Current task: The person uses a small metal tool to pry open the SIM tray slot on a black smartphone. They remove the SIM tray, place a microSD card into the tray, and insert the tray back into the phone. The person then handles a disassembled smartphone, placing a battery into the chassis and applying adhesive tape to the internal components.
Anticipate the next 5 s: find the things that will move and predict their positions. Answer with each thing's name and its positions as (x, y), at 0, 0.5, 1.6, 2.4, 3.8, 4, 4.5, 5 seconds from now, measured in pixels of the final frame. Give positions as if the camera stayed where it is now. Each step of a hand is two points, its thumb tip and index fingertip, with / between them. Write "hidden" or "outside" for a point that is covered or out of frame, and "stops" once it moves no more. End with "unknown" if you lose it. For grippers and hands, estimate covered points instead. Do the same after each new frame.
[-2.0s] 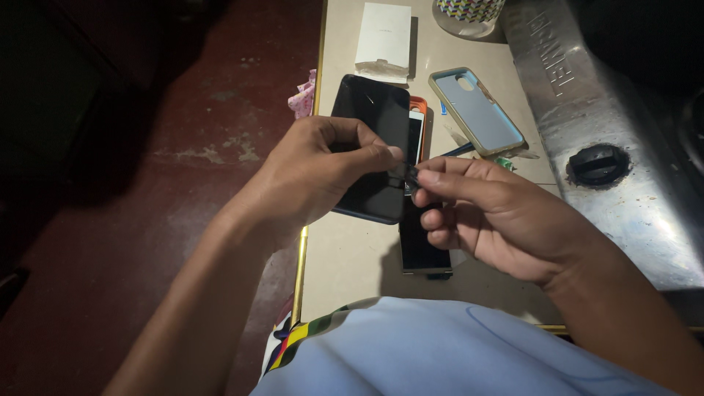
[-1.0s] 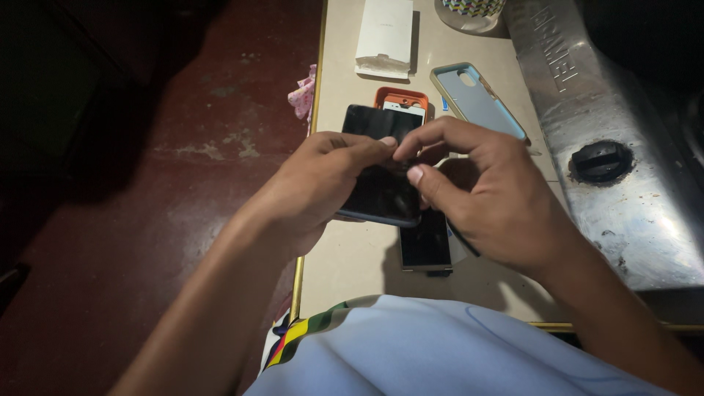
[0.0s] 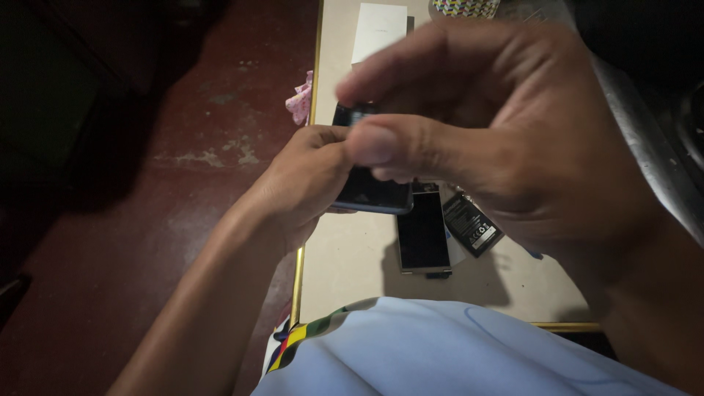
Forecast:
black smartphone: (372, 176) hidden hidden (365, 149) (370, 135) (362, 136) (363, 143) (377, 191)
black microSD card: (359, 116) (206, 122) (239, 139) (377, 120) (417, 92) (420, 85) (410, 104) (422, 117)
SIM card tray: hidden hidden hidden hidden (385, 124) (381, 124) (385, 137) (372, 176)
left hand: (378, 141)/(394, 163) (369, 130)/(389, 149) (374, 135)/(392, 149) (368, 123)/(385, 145) (366, 101)/(380, 139) (360, 101)/(384, 129) (369, 110)/(385, 140) (357, 155)/(350, 179)
right hand: (362, 134)/(350, 94) (212, 171)/(191, 104) (233, 188)/(231, 106) (367, 139)/(371, 114) (423, 103)/(421, 90) (434, 97)/(433, 87) (429, 112)/(419, 102) (434, 125)/(432, 117)

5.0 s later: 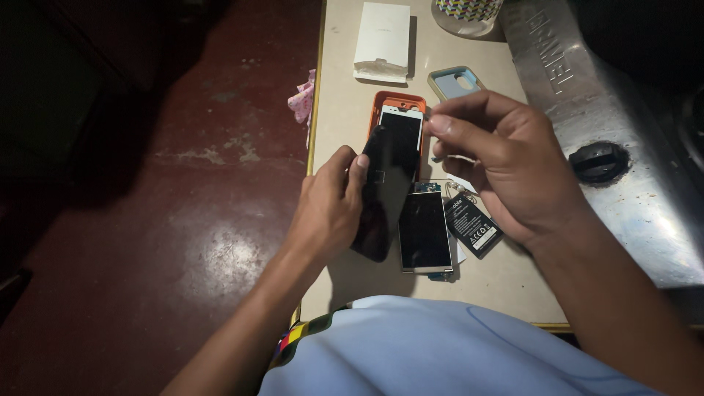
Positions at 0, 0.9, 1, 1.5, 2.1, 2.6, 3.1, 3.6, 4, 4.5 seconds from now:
black smartphone: (384, 191) (398, 196) stops
black microSD card: (428, 117) (435, 143) (434, 141) (436, 141) (432, 135) (405, 150) (392, 115) (393, 147) (389, 144) hidden
SIM card tray: (376, 176) (345, 116) (338, 101) hidden hidden hidden hidden hidden hidden hidden
white OPPO cardboard box: (383, 41) (383, 41) (383, 41) (386, 42) (369, 66) (392, 146) (385, 127) (397, 129) (402, 129) (385, 136)
left hand: (362, 155)/(354, 178) (331, 94)/(339, 104) (321, 88)/(333, 92) (353, 69)/(332, 60) (311, 101)/(301, 97) (313, 137)/(337, 127) (311, 102)/(344, 93) (309, 106)/(340, 100) (308, 99)/(337, 95) (312, 100)/(344, 96)
right hand: (440, 125)/(439, 117) (440, 153)/(439, 141) (441, 152)/(440, 140) (443, 151)/(442, 139) (441, 146)/(437, 129) (412, 157)/(407, 144) (400, 127)/(400, 102) (454, 120)/(449, 83) (454, 125)/(450, 87) (393, 144)/(396, 133)

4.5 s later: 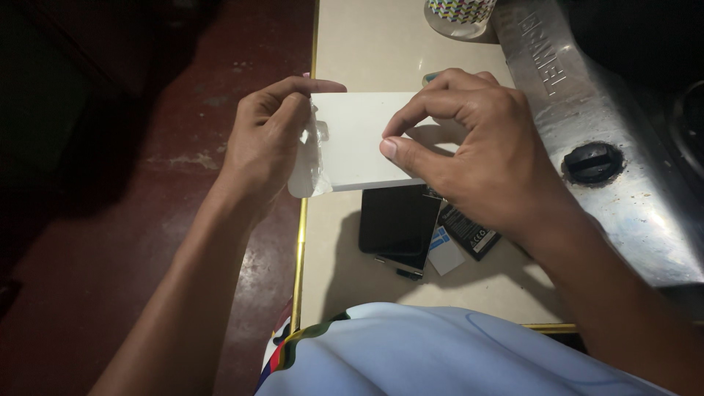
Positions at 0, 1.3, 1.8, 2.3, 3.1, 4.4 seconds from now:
black microSD card: hidden (364, 123) (354, 129) (347, 137) (352, 121) (356, 123)
white OPPO cardboard box: (380, 140) (413, 108) (404, 112) (394, 121) (389, 107) (395, 105)
left hand: (308, 101)/(341, 97) (219, 30)/(258, 68) (229, 35)/(230, 84) (278, 50)/(325, 65) (310, 68)/(326, 86) (311, 78)/(330, 90)
right hand: (391, 147)/(394, 135) (553, 73)/(537, 19) (549, 79)/(530, 13) (503, 97)/(497, 43) (464, 103)/(422, 111) (632, 54)/(606, 56)

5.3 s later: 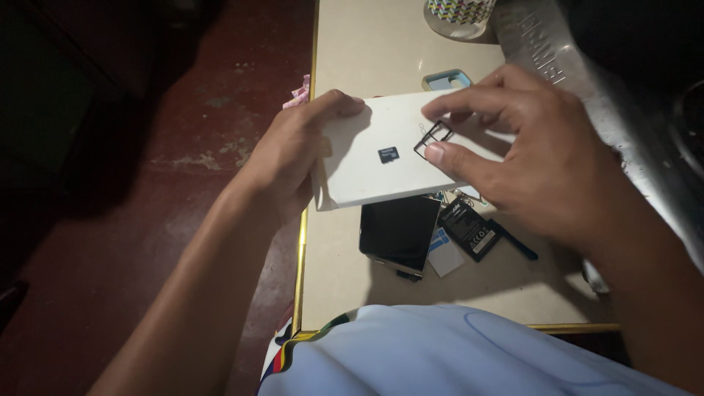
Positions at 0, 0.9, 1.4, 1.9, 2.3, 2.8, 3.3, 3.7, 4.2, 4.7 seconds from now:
black microSD card: (388, 155) (375, 159) (356, 120) (365, 81) (366, 81) (370, 69) (376, 55) (410, 80) (421, 95) (436, 92)
SIM card tray: (433, 140) (485, 112) (448, 126) (433, 146) (432, 145) (431, 144) (430, 141) (451, 111) (441, 103) (450, 96)
white OPPO cardboard box: (398, 147) (417, 152) (388, 113) (384, 77) (394, 74) stops
left hand: (354, 103)/(367, 115) (337, 110)/(353, 119) (327, 88)/(326, 107) (338, 54)/(322, 56) (358, 69)/(345, 52) (366, 83)/(366, 77) (375, 54)/(375, 47) (402, 85)/(403, 66) (414, 100)/(415, 88) (424, 90)/(432, 81)
right hand: (427, 152)/(430, 116) (494, 115)/(492, 110) (458, 140)/(453, 145) (447, 147)/(432, 145) (445, 147)/(430, 145) (445, 146)/(429, 145) (444, 145)/(434, 143) (471, 108)/(465, 102) (468, 105)/(457, 91) (463, 104)/(457, 81)

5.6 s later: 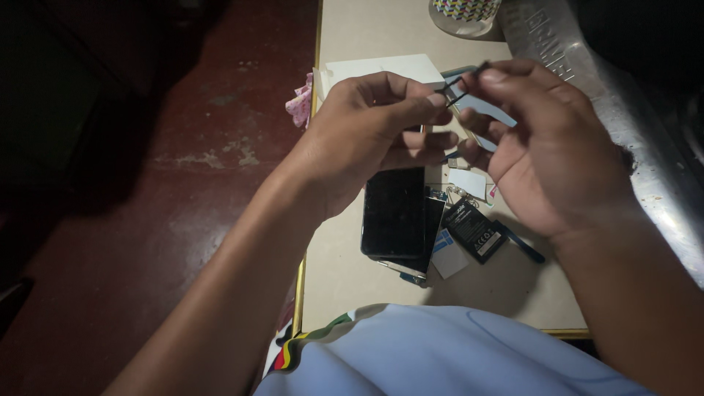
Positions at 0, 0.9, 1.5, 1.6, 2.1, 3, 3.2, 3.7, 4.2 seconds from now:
black microSD card: (482, 69) (490, 80) (486, 81) (483, 83) (495, 87) (453, 125) hidden hidden hidden
SIM card tray: (453, 91) (454, 96) (453, 92) (452, 92) (453, 92) (447, 125) (454, 131) (430, 151) (375, 141)
left hand: (435, 97)/(436, 109) (444, 116)/(434, 101) (446, 109)/(432, 99) (443, 111)/(430, 98) (445, 114)/(431, 102) (443, 135)/(433, 117) (448, 124)/(433, 118) (430, 146)/(421, 130) (366, 139)/(359, 129)
right hand: (502, 87)/(491, 82) (500, 93)/(501, 75) (495, 95)/(485, 73) (491, 97)/(481, 77) (510, 96)/(490, 72) (466, 124)/(464, 114) (463, 129)/(457, 118) (446, 148)/(436, 156) (441, 162)/(444, 172)

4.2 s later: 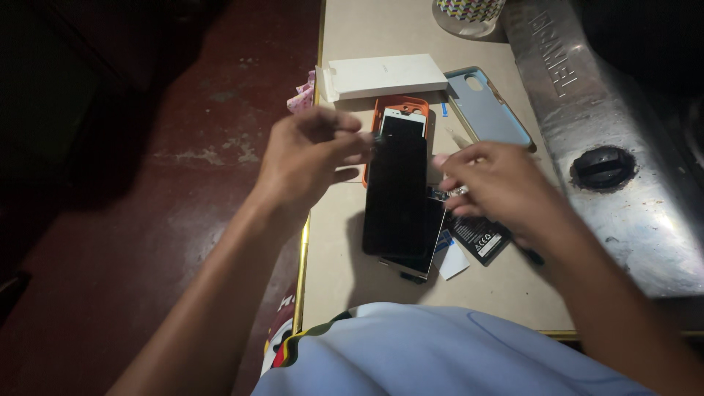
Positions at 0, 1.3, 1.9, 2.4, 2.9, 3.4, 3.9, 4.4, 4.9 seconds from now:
black smartphone: (396, 196) (471, 162) (493, 134) (484, 75) (457, 54) (513, 76) (506, 114) (434, 179) (445, 191)
black microSD card: hidden (396, 87) (419, 42) (394, 11) outside outside (372, 52) (374, 107) (361, 110)
SIM card tray: (374, 140) (392, 90) (413, 46) (391, 13) (367, 0) outside (367, 53) (369, 108) (356, 112)
left hand: (365, 137)/(358, 128) (369, 87)/(364, 87) (379, 31)/(386, 31) (358, 11)/(361, 16) outside/(335, 1) outside outside (344, 95)/(341, 85) (326, 90)/(331, 91)
right hand: (440, 160)/(443, 171) (492, 118)/(466, 131) (535, 105)/(501, 64) (573, 54)/(527, 35) (521, 90)/(462, 83) (547, 77)/(488, 59) (546, 111)/(461, 106) (449, 167)/(408, 160) (455, 154)/(401, 156)

